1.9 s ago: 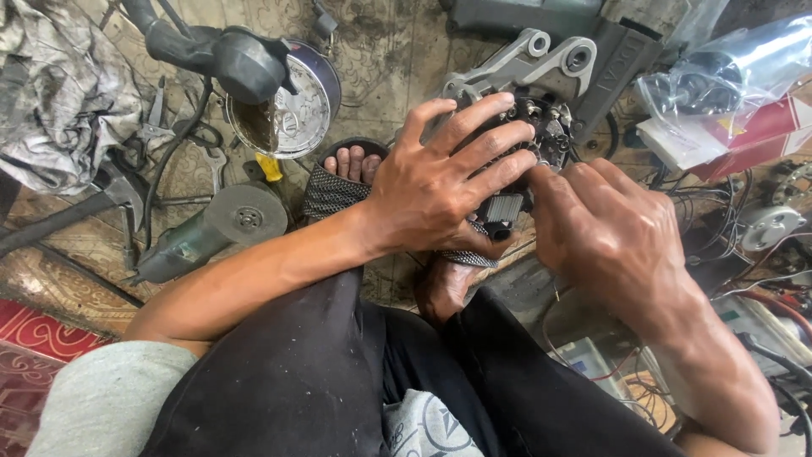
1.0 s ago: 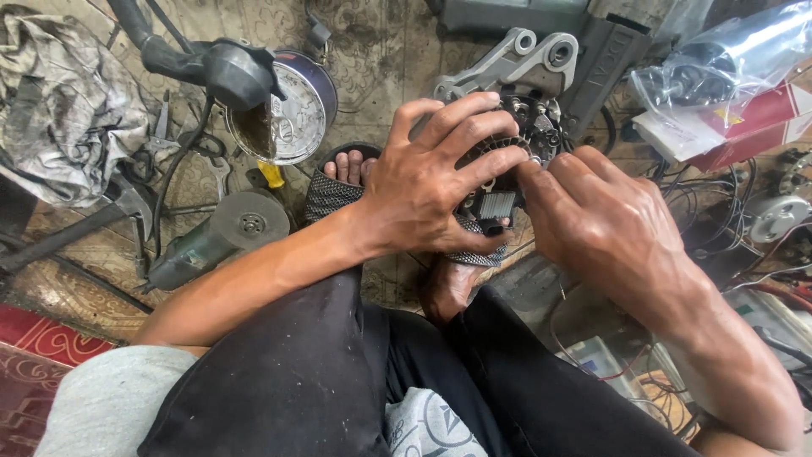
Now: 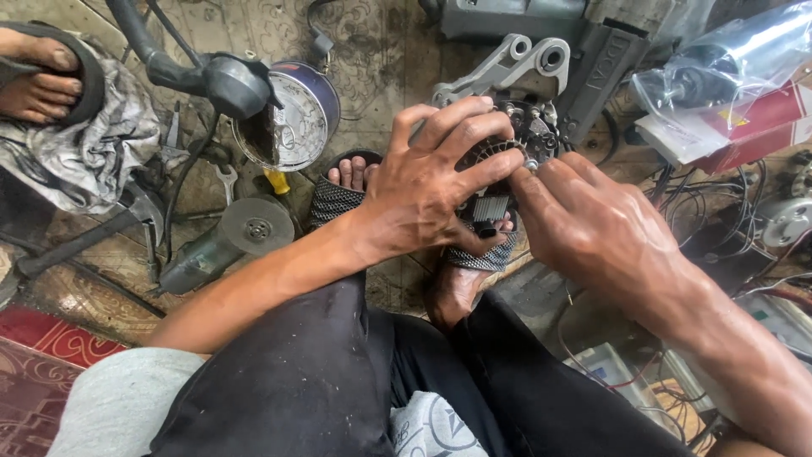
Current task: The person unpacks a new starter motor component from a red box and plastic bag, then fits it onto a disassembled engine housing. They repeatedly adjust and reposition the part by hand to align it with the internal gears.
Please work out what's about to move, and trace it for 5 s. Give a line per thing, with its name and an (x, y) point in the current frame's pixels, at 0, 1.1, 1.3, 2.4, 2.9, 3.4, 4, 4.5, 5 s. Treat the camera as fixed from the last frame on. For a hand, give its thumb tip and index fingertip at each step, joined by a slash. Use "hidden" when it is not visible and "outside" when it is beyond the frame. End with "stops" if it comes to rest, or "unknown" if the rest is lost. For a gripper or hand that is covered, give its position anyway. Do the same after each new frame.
silver alternator housing: (510, 129) (506, 126) (505, 127) (501, 129) (494, 132) (487, 134) (486, 130) (499, 126) (495, 123)
left hand: (520, 237)/(520, 154) (502, 228)/(530, 155) (509, 240)/(525, 155) (502, 237)/(507, 153) (496, 237)/(501, 155) (493, 239)/(497, 152) (498, 229)/(498, 154) (494, 245)/(511, 153) (454, 201)/(485, 130)
right hand: (531, 189)/(517, 162) (535, 193)/(516, 166) (536, 191)/(513, 166) (534, 204)/(504, 163) (537, 193)/(512, 166) (562, 198)/(529, 177) (557, 197)/(519, 179) (548, 175)/(515, 170) (546, 184)/(526, 179)

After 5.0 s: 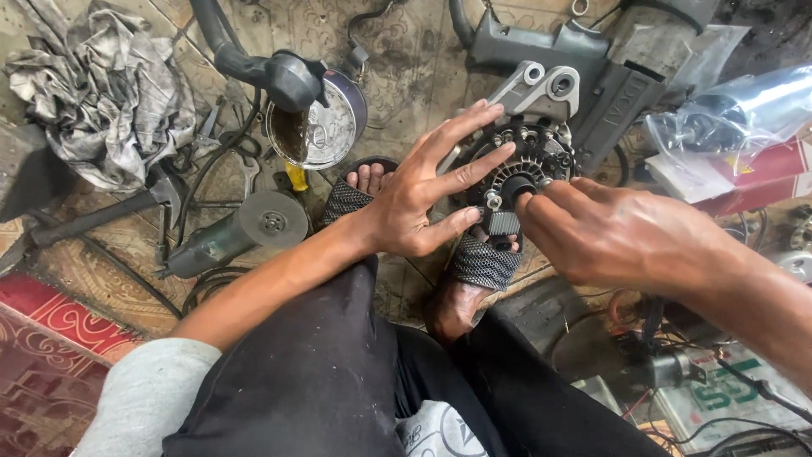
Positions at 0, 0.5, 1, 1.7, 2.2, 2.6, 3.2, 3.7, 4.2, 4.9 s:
thin metal pin: hidden hidden hidden (607, 205) (576, 199) (548, 193) hidden hidden hidden hidden
left hand: (474, 217)/(513, 154) (471, 213)/(511, 179) (492, 240)/(525, 178) (512, 244)/(537, 181) (514, 254)/(535, 181) (508, 253)/(532, 182) (515, 258)/(531, 181) (517, 261)/(529, 180) (512, 260)/(539, 184) (520, 258)/(539, 176)
right hand: (561, 210)/(543, 204) (558, 210)/(535, 203) (572, 225)/(532, 203) (597, 216)/(621, 192) (545, 212)/(534, 195) (548, 202)/(551, 183) (543, 205)/(540, 196) (548, 209)/(548, 209) (549, 209)/(545, 202) (549, 219)/(547, 199)

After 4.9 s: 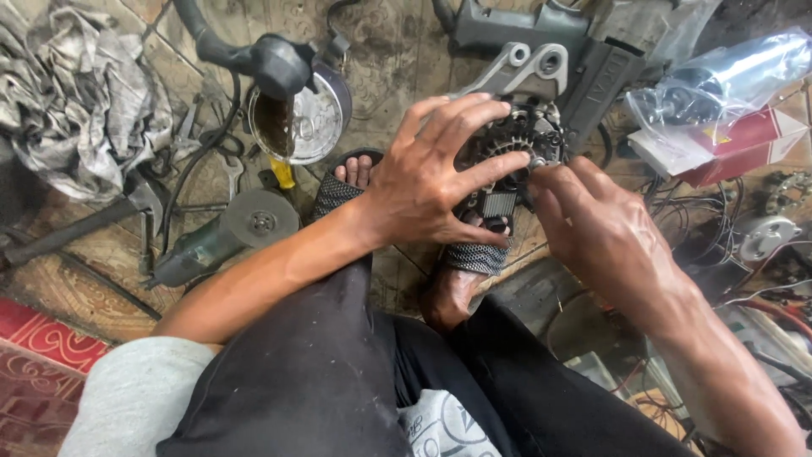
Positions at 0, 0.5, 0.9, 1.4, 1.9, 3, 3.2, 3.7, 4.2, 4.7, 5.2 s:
silver alternator housing: (514, 133) (518, 127) (534, 111) (544, 112) (544, 112) (544, 112) (544, 112) (541, 117) (534, 114) (539, 115) (542, 113)
black voltage regulator with finned heat sink: (501, 202) (505, 197) (522, 192) (526, 214) (502, 220) (508, 195) (507, 196) (508, 194) (505, 194) (513, 192) (515, 192)
left hand: (512, 239)/(526, 153) (519, 241)/(528, 152) (531, 231)/(540, 148) (515, 265)/(560, 185) (508, 253)/(542, 184) (501, 235)/(527, 161) (499, 233)/(521, 164) (508, 239)/(539, 151) (508, 234)/(548, 147) (517, 232)/(547, 152) (519, 238)/(550, 150)
right hand: (539, 197)/(535, 176) (617, 173)/(620, 175) (519, 222)/(557, 178) (568, 171)/(574, 166) (523, 244)/(533, 196) (525, 216)/(538, 193) (524, 214)/(536, 192) (530, 208)/(542, 182) (527, 210)/(540, 180) (587, 182)/(592, 170) (552, 152)/(560, 149)

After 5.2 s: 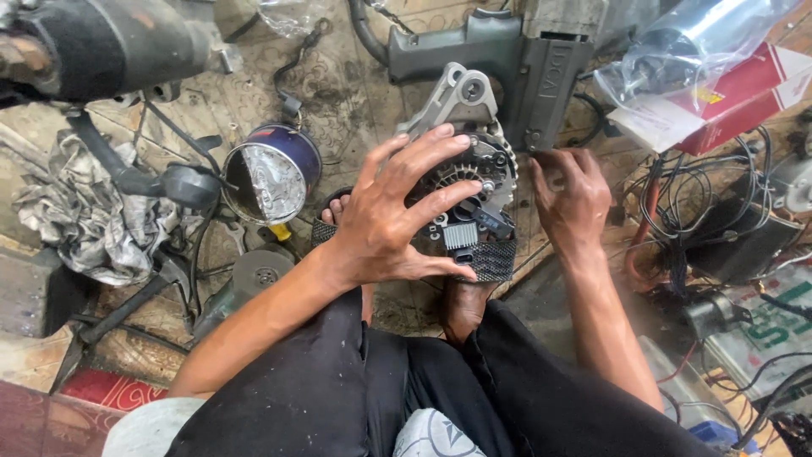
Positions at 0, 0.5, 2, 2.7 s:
right hand: (530, 161)/(538, 156) (567, 212)/(575, 201) (499, 211)/(476, 189) (499, 210)/(488, 194)

